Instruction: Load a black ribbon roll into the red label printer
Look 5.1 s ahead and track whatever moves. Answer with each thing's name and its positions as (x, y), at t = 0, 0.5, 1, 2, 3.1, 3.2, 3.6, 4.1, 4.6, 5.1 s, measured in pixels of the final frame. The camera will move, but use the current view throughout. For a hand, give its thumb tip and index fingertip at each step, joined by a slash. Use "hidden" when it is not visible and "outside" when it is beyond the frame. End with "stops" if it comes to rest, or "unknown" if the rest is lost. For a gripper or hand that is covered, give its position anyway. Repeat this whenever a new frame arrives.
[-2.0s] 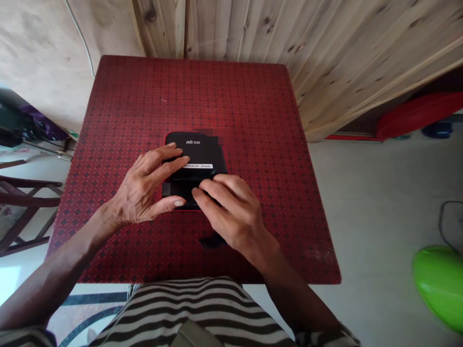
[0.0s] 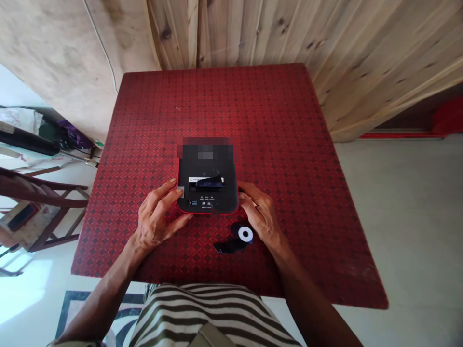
red and black label printer: (207, 179) (207, 178) (208, 171) (207, 167) (204, 168) (206, 168) (209, 168) (211, 167) (206, 167) (206, 167)
black ribbon roll with white core: hidden hidden (203, 176) (216, 172) (261, 175) stops
black ribbon roll with white core: (243, 233) (243, 233) (243, 233) (243, 233) (241, 230) (247, 236) (203, 172) (203, 169) (203, 172) (202, 175)
left hand: (188, 212)/(181, 191) (189, 210)/(180, 191) (189, 211)/(180, 192) (190, 213)/(184, 189) (195, 211)/(188, 187) (195, 213)/(187, 188) (194, 212)/(186, 189) (193, 213)/(186, 189) (176, 197)/(167, 156) (190, 149)/(179, 114)
right hand: (238, 193)/(224, 184) (237, 193)/(224, 184) (243, 179)/(233, 171) (218, 180)/(214, 168) (241, 239)/(236, 225) (244, 243)/(240, 231) (209, 176)/(200, 176) (205, 169)/(202, 170) (202, 192)/(198, 193) (199, 183)/(197, 186)

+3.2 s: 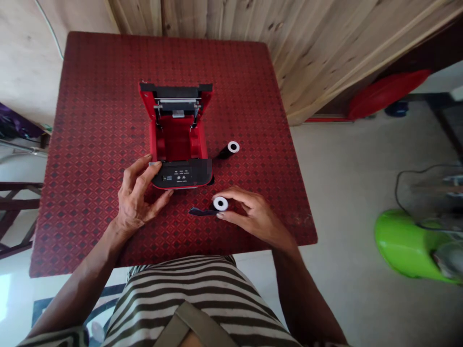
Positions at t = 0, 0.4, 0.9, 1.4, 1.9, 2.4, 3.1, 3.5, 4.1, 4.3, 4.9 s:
black ribbon roll with white core: (220, 203) (175, 147) (176, 147) (176, 148) (175, 150) (173, 156) hidden hidden hidden hidden hidden
left hand: (171, 190)/(159, 163) (169, 190)/(158, 165) (168, 191)/(158, 165) (146, 170)/(130, 124) (155, 114)/(139, 71) (144, 155)/(136, 131) (148, 99)/(165, 84) (156, 163)/(174, 148) (167, 176)/(174, 153) (142, 169)/(161, 152) (162, 190)/(154, 167)
right hand: (218, 211)/(214, 200) (181, 150)/(173, 152) (178, 146)/(175, 149) (176, 166)/(171, 169) (172, 158)/(170, 163) (171, 161)/(164, 161) (170, 161)/(167, 166) (168, 165)/(168, 170) (176, 168)/(170, 165) (196, 171)/(188, 161) (195, 188)/(198, 171)

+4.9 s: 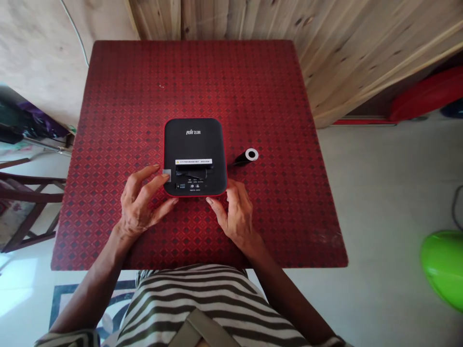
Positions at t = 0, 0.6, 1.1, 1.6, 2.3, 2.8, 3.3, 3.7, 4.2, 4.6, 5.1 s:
black ribbon roll with white core: (249, 156) (249, 156) (249, 156) (249, 156) (249, 156) (249, 156) (293, 195) (190, 151) (190, 151) (189, 162) (189, 162)
black ribbon roll with white core: hidden hidden (190, 159) (188, 153) (215, 221) stops
left hand: (175, 197)/(168, 175) (180, 195)/(167, 174) (179, 199)/(167, 177) (176, 198)/(167, 175) (178, 197)/(167, 173) (178, 196)/(167, 173) (178, 198)/(166, 174) (178, 200)/(167, 174) (178, 199)/(168, 175) (172, 198)/(161, 172) (178, 121)/(177, 76)
right hand: (209, 197)/(213, 180) (211, 196)/(213, 180) (202, 154)/(194, 155) (190, 154)/(188, 152) (217, 227)/(209, 214) (249, 169)/(258, 149) (257, 199)/(245, 163) (200, 155)/(189, 152) (197, 152)/(186, 152) (205, 165)/(177, 154) (198, 178)/(195, 185)

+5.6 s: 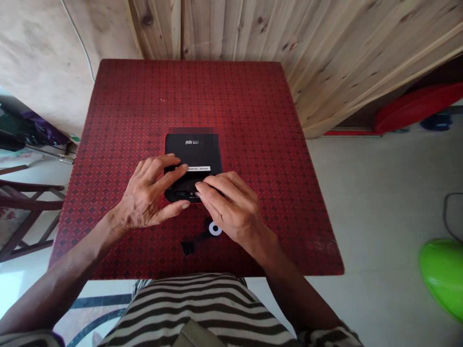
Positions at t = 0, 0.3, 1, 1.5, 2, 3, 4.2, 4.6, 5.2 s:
black ribbon roll with white core: hidden hidden hidden hidden hidden (187, 156) (246, 161) stops
black ribbon roll with white core: (214, 228) (214, 228) (214, 228) (214, 228) (214, 228) (214, 228) (214, 228) (232, 218) (188, 162)
left hand: (185, 203)/(187, 169) (192, 208)/(190, 169) (176, 204)/(167, 185) (176, 204)/(169, 183) (180, 203)/(168, 183) stops
right hand: (202, 192)/(196, 188) (206, 195)/(203, 187) (220, 178)/(216, 183) (219, 178)/(215, 181) (223, 176)/(218, 176) (186, 161)/(183, 157) (225, 227)/(226, 212) (226, 224)/(220, 208) (195, 161)/(193, 166)

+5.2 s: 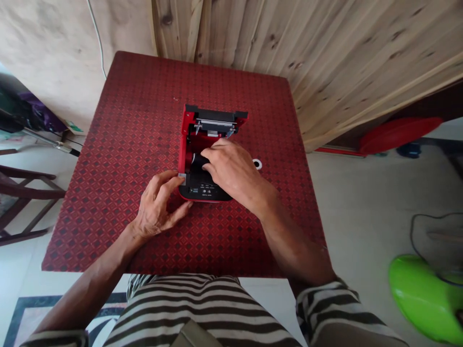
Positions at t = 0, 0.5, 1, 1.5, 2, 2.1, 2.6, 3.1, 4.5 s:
red and black label printer: (208, 158) (209, 157) (214, 153) (218, 159) (211, 165) stops
left hand: (189, 202)/(184, 178) (189, 201)/(184, 178) (193, 160)/(184, 114) (201, 177)/(208, 151) (202, 213)/(212, 166) (202, 211)/(211, 166) (189, 201)/(187, 181) (188, 200)/(185, 177) (186, 199)/(187, 177)
right hand: (207, 161)/(204, 165) (203, 162)/(197, 165) (208, 177)/(201, 181) (215, 188)/(202, 184) (217, 189)/(209, 183) (217, 193)/(214, 182) (217, 206)/(222, 188) (213, 207)/(220, 190) (219, 206)/(221, 195)

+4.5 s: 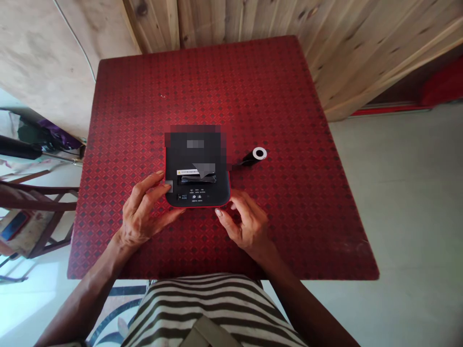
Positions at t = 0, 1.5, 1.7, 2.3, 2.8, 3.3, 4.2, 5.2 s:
red and black label printer: (197, 170) (192, 163) (191, 163) (193, 160) (194, 158) (194, 161) (192, 161) (191, 170)
black ribbon roll with white core: (256, 155) (256, 155) (256, 155) (256, 155) (256, 155) (305, 165) (192, 164) hidden
black ribbon roll with white core: hidden (190, 160) (192, 165) (245, 222) (234, 223) (234, 223) (234, 223) hidden
left hand: (181, 206)/(171, 185) (184, 211)/(172, 189) (184, 210)/(171, 188) (184, 206)/(171, 184) (184, 206)/(170, 183) (183, 207)/(171, 186) (182, 208)/(172, 188) (175, 164)/(187, 139)
right hand: (218, 209)/(219, 196) (192, 160)/(188, 161) (196, 169)/(190, 166) (241, 230)/(237, 214) (265, 181)/(271, 167) (283, 182)/(279, 153) (201, 162)/(194, 169) (201, 187)/(196, 195)

